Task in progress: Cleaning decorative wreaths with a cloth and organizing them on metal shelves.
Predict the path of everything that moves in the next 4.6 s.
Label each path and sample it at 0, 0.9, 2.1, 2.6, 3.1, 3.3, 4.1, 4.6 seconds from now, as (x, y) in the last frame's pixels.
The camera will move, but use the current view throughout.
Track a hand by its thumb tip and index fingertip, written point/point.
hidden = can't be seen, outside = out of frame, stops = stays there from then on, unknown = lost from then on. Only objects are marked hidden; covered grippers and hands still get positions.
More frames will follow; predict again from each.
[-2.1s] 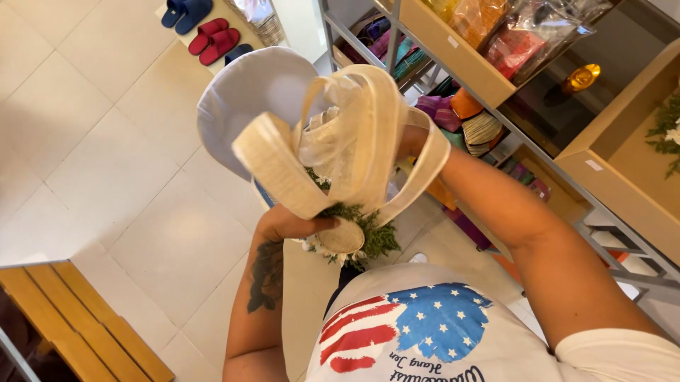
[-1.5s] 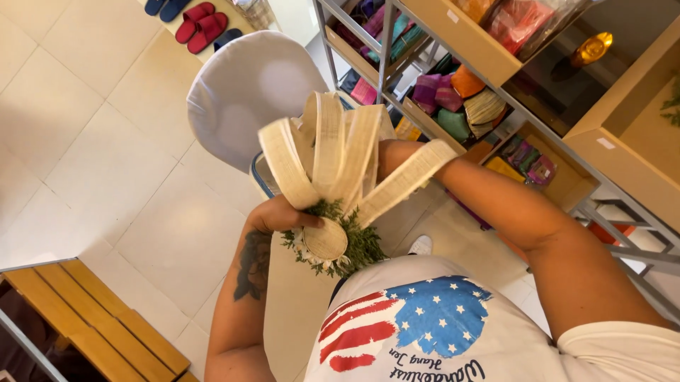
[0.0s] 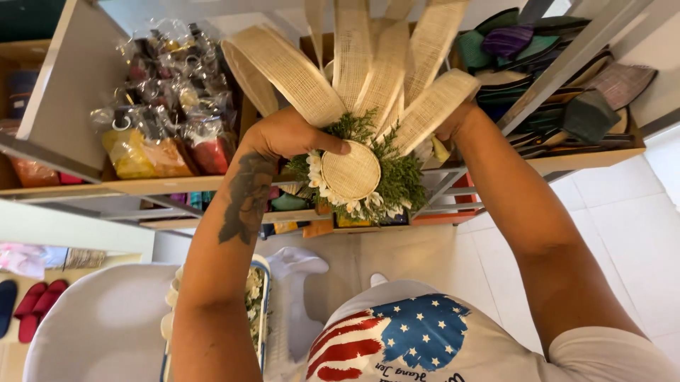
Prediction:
large wreath with long cream ribbon loops: (352, 168) (366, 87) (375, 87) (373, 100) (367, 90) (360, 93) (361, 86) (361, 82)
yellow cloth with dark stripes: (438, 152) (434, 112) (445, 95) (431, 62) (426, 78) (419, 117) (404, 125) (406, 116)
left hand: (352, 156)/(343, 112) (367, 73)/(353, 37) (349, 15)/(350, 17) (348, 12)/(343, 11) (345, 64)/(330, 46) (361, 131)/(342, 92) (304, 25)/(306, 24) (295, 49)/(266, 26)
right hand: (384, 116)/(371, 97) (421, 85)/(415, 62) (445, 53)/(458, 53) (439, 12)/(437, 12) (436, 38)/(475, 8) (410, 81)/(415, 73) (386, 101)/(396, 73) (386, 91)/(399, 65)

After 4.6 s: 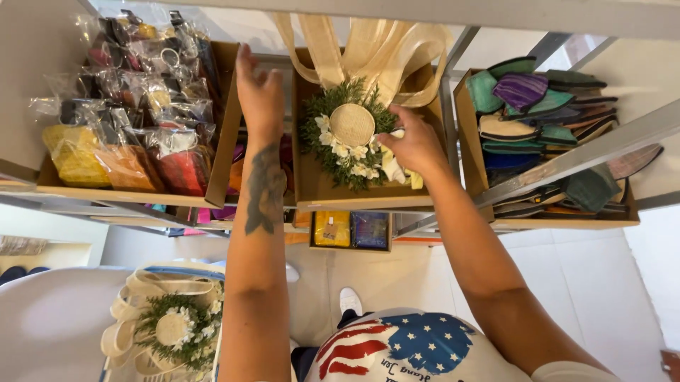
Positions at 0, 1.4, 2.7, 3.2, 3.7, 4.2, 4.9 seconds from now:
large wreath with long cream ribbon loops: (352, 124) (262, 207) stops
small wreath with cream ribbon loops: (172, 328) (172, 328) (204, 341) (201, 339) (158, 361) outside outside
yellow cloth with dark stripes: (397, 164) (194, 280) (190, 342) (201, 342) (137, 355) outside outside
left hand: (278, 74)/(245, 44) (182, 291)/(168, 264) (201, 354)/(202, 371) (201, 347)/(197, 361) (161, 373)/(154, 375) outside outside
right hand: (379, 137)/(394, 106) (181, 282)/(180, 254) (191, 352)/(185, 330) (200, 351)/(196, 330) (148, 362)/(124, 357) outside outside

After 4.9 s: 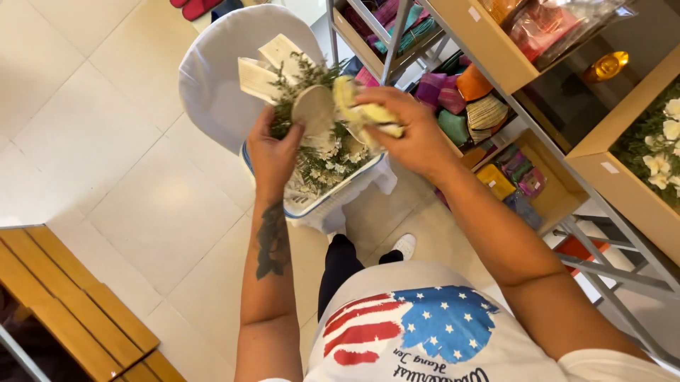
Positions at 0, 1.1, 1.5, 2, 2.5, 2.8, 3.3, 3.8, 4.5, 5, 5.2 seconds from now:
small wreath with cream ribbon loops: (313, 109) (336, 104) (358, 100) (396, 169) (394, 184) (385, 179) (371, 181) (422, 251) (557, 255) outside outside
yellow cloth with dark stripes: (364, 111) (452, 99) (401, 138) (447, 145) (433, 157) (425, 214) (505, 143) (535, 145) (589, 149) outside outside
left hand: (306, 125)/(295, 106) (318, 122)/(283, 81) (339, 122)/(301, 71) (374, 173)/(343, 115) (382, 186)/(355, 125) (374, 183)/(349, 127) (355, 183)/(331, 123) (385, 246)/(409, 171) (508, 242)/(581, 202) outside outside
right hand: (365, 130)/(353, 103) (444, 111)/(444, 64) (402, 156)/(387, 120) (449, 164)/(433, 135) (437, 177)/(423, 151) (437, 225)/(403, 207) (514, 140)/(496, 101) (387, 165)/(386, 117) (619, 193)/(638, 161) outside outside

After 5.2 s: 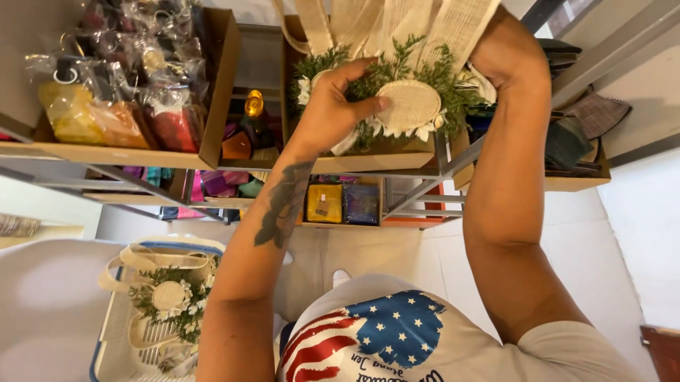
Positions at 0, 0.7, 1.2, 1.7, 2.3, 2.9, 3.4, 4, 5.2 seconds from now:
small wreath with cream ribbon loops: (407, 104) (392, 120) (392, 127) (394, 111) stops
small wreath with cream ribbon loops: (168, 296) (168, 296) (168, 296) (168, 296) (168, 296) (168, 296) (168, 296) (168, 296) (195, 284)
yellow cloth with dark stripes: (478, 87) (444, 99) (458, 71) (449, 86) (457, 72) (365, 138) (239, 231) (205, 294) (218, 273)
left hand: (387, 106)/(381, 64) (378, 117)/(362, 86) (374, 124)/(362, 81) (332, 131)/(326, 105) (356, 149)/(350, 108) (354, 143)/(349, 113) (218, 228)/(214, 223) (186, 307)/(188, 305) (198, 291)/(190, 295)
right hand: (456, 68)/(453, 70) (432, 67)/(440, 54) (463, 38)/(481, 20) (448, 64)/(465, 37) (464, 41)/(483, 22) (398, 106)/(382, 92) (252, 234)/(247, 203) (207, 298)/(211, 286) (213, 275)/(220, 265)

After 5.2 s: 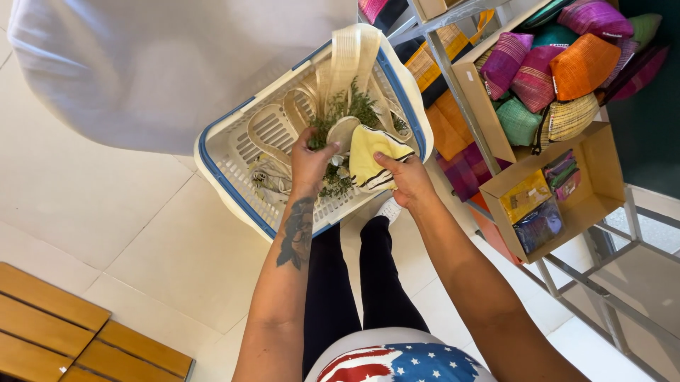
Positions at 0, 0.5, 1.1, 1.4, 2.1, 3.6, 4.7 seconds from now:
small wreath with cream ribbon loops: (343, 135) (355, 157) (371, 192) (382, 199) (389, 308) outside outside
yellow cloth with dark stripes: (376, 158) (396, 148) (467, 202) (489, 266) (615, 327) outside outside
left hand: (338, 146)/(320, 129) (345, 172)/(329, 155) (359, 222)/(337, 193) (387, 254)/(326, 184) outside outside outside
right hand: (375, 158)/(382, 147) (391, 158)/(404, 138) (466, 208)/(484, 187) (491, 267)/(523, 248) (670, 331)/outside outside outside

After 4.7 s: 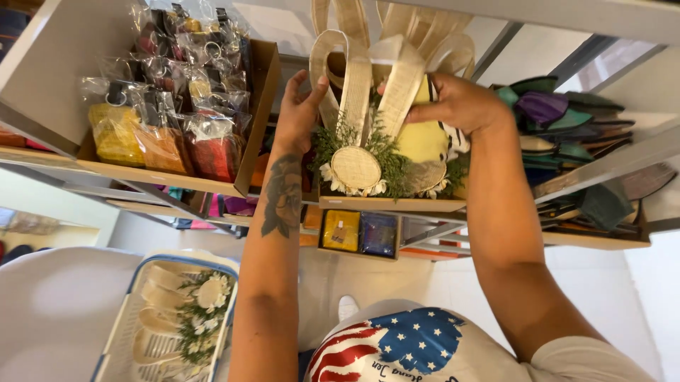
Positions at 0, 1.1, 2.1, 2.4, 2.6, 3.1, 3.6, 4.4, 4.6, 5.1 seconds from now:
small wreath with cream ribbon loops: (356, 166) (368, 149) (348, 153) (348, 153) (348, 153) hidden hidden hidden hidden hidden
small wreath with cream ribbon loops: (211, 293) (211, 293) (211, 293) (211, 293) (211, 293) (211, 293) (229, 304) (212, 297) (205, 297) (128, 312)
yellow cloth with dark stripes: (428, 129) (432, 95) (304, 211) (254, 251) (231, 275) (229, 311) (240, 303) (233, 299) (204, 278) (127, 335)
left hand: (322, 81)/(307, 72) (363, 83)/(327, 37) (291, 200)/(270, 179) (233, 254)/(206, 237) (200, 282)/(172, 273) (202, 328)/(200, 326) (212, 315)/(202, 329) (210, 305)/(198, 307) (199, 308)/(188, 305) (123, 332)/(100, 331)
right hand: (412, 120)/(395, 91) (417, 81)/(425, 53) (294, 221)/(292, 184) (254, 237)/(253, 221) (245, 263)/(243, 247) (226, 312)/(231, 297) (237, 304)/(242, 289) (233, 301)/(236, 286) (206, 286)/(200, 269) (147, 340)/(122, 336)

